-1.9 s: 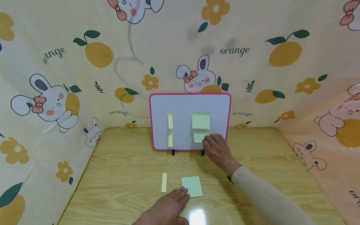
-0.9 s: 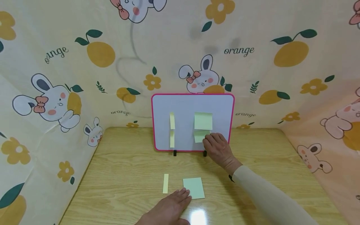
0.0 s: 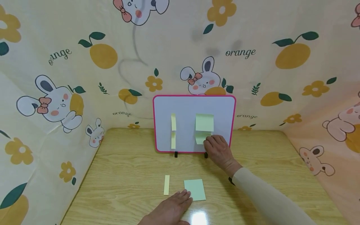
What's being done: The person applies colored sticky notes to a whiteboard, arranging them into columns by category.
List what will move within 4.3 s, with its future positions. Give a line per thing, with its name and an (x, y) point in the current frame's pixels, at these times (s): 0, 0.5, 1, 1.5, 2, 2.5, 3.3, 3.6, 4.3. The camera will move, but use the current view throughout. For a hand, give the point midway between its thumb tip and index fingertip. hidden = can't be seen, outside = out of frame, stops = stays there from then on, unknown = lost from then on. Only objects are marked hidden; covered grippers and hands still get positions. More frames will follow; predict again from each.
left hand: (195, 211) (194, 211) (195, 211) (194, 211) (195, 211) (195, 208) (203, 153) (202, 148) (199, 146)

